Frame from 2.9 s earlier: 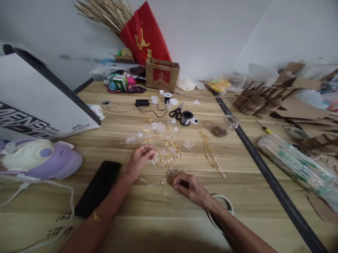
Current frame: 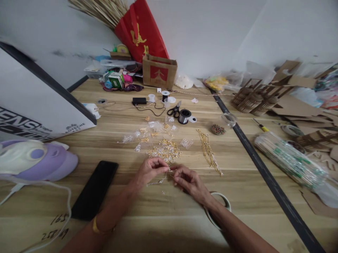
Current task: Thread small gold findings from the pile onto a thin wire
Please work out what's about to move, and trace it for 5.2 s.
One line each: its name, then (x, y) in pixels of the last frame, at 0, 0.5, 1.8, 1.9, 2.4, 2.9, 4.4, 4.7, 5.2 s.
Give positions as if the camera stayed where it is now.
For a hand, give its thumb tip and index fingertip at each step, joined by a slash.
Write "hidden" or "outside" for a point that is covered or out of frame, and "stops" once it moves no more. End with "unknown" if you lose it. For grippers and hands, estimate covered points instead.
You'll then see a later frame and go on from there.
thin wire strung with beads: (160, 182) (161, 182) (168, 179) (168, 180) (167, 179) (166, 185) stops
left hand: (169, 170)/(168, 169) (173, 174)/(171, 174) (177, 183)/(177, 179) (177, 183)/(175, 181) (177, 182)/(174, 182) (178, 181)/(173, 179) (176, 181)/(176, 183) (175, 182)/(174, 184) (174, 177)/(172, 177)

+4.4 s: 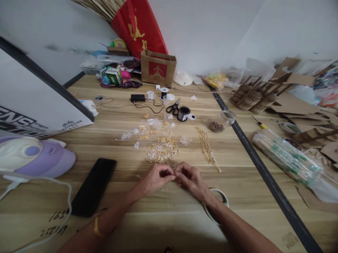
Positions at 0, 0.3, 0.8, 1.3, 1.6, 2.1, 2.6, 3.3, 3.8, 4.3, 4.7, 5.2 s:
left hand: (174, 178)/(174, 180) (173, 179)/(173, 181) (173, 174)/(171, 174) (173, 176)/(172, 176) (173, 175)/(172, 176) (174, 176)/(171, 176) (173, 176)/(172, 177) (172, 176)/(172, 177) (172, 178)/(171, 179) (173, 182)/(171, 184) (172, 183)/(172, 186) (169, 184)/(171, 188)
right hand: (175, 173)/(177, 176) (174, 175)/(176, 178) (175, 174)/(176, 177) (175, 174)/(176, 177) (175, 174)/(176, 178) (174, 176)/(176, 180) (174, 176)/(177, 180) (174, 175)/(176, 180) (173, 176)/(174, 179) (174, 179)/(175, 177) stops

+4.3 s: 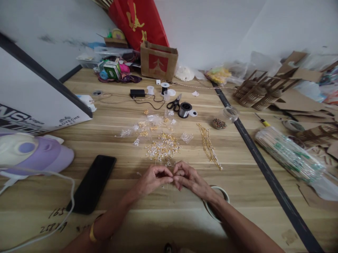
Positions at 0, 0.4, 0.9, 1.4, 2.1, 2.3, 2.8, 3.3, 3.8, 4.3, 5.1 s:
thin wire strung with beads: (166, 185) (166, 185) (169, 185) (166, 179) (168, 186) (168, 186) (168, 184) (167, 182) (169, 173) stops
small metal clasp finding: hidden hidden hidden hidden hidden hidden hidden hidden (184, 155) (185, 155) (174, 169)
left hand: (174, 180)/(172, 182) (173, 182)/(173, 184) (170, 182)/(172, 186) (162, 182)/(164, 188) (165, 182)/(164, 187) (165, 180)/(162, 185) (167, 177)/(163, 180) (165, 174)/(161, 177) (169, 169)/(165, 174) (175, 170)/(173, 174) (172, 170)/(168, 174)
right hand: (175, 178)/(176, 175) (175, 179)/(176, 176) (174, 180)/(174, 178) (181, 171)/(177, 178) (184, 163)/(183, 164) (185, 162)/(182, 163) (182, 162)/(178, 163) (182, 160)/(180, 162) (186, 157)/(187, 161) (189, 158)/(185, 158) (177, 169)/(177, 174)

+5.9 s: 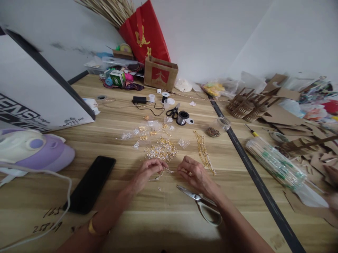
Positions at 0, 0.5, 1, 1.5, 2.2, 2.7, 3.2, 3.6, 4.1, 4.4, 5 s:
thin wire strung with beads: (160, 176) (159, 177) (161, 178) stops
left hand: (163, 168)/(161, 172) (168, 168)/(167, 173) (174, 179)/(172, 178) (171, 174)/(169, 175) (172, 175)/(169, 176) (172, 172)/(168, 174) (170, 174)/(168, 175) (173, 176)/(170, 177) (174, 179)/(169, 178) (174, 175)/(168, 177) (173, 174)/(167, 175)
right hand: (179, 170)/(178, 173) (177, 174)/(178, 177) (173, 175)/(175, 178) (178, 171)/(175, 172) (172, 173)/(170, 176) (171, 175)/(170, 176) (172, 175)/(171, 176) (173, 173)/(173, 177) (172, 174)/(173, 178) (172, 174)/(172, 178) (172, 178)/(171, 182)

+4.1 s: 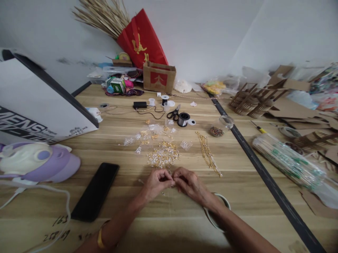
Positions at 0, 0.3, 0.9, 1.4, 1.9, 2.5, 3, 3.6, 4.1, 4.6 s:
thin wire strung with beads: (166, 187) (167, 186) (165, 185) (165, 186) (169, 184) (163, 183) (164, 184) (162, 183) (171, 182) (165, 183)
left hand: (177, 183)/(172, 183) (177, 179)/(170, 181) (175, 179)/(169, 180) (174, 180)/(167, 178) (173, 179)/(170, 180) (173, 177)/(174, 183) (172, 177)/(174, 183) (174, 177)/(174, 183) stops
right hand: (174, 179)/(175, 182) (174, 179)/(175, 182) (175, 183)/(174, 186) (175, 186)/(171, 184) (175, 177)/(173, 179) (174, 177)/(172, 180) (174, 177)/(172, 179) (175, 174)/(176, 178) (176, 174)/(178, 177) (174, 175)/(175, 181)

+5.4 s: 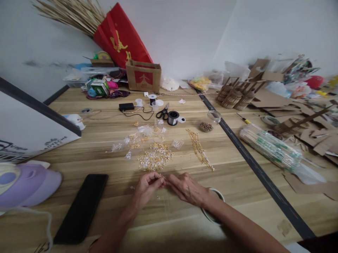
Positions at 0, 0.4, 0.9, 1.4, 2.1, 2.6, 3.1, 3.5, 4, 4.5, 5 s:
right hand: (170, 186)/(168, 187) (170, 188)/(161, 183) (169, 182)/(162, 172) (168, 182)/(166, 185) (167, 183)/(166, 185) (167, 183)/(165, 186) (166, 182)/(166, 186) (166, 180)/(167, 183) (166, 184)/(161, 180) (165, 179)/(166, 183) (167, 179)/(167, 184)

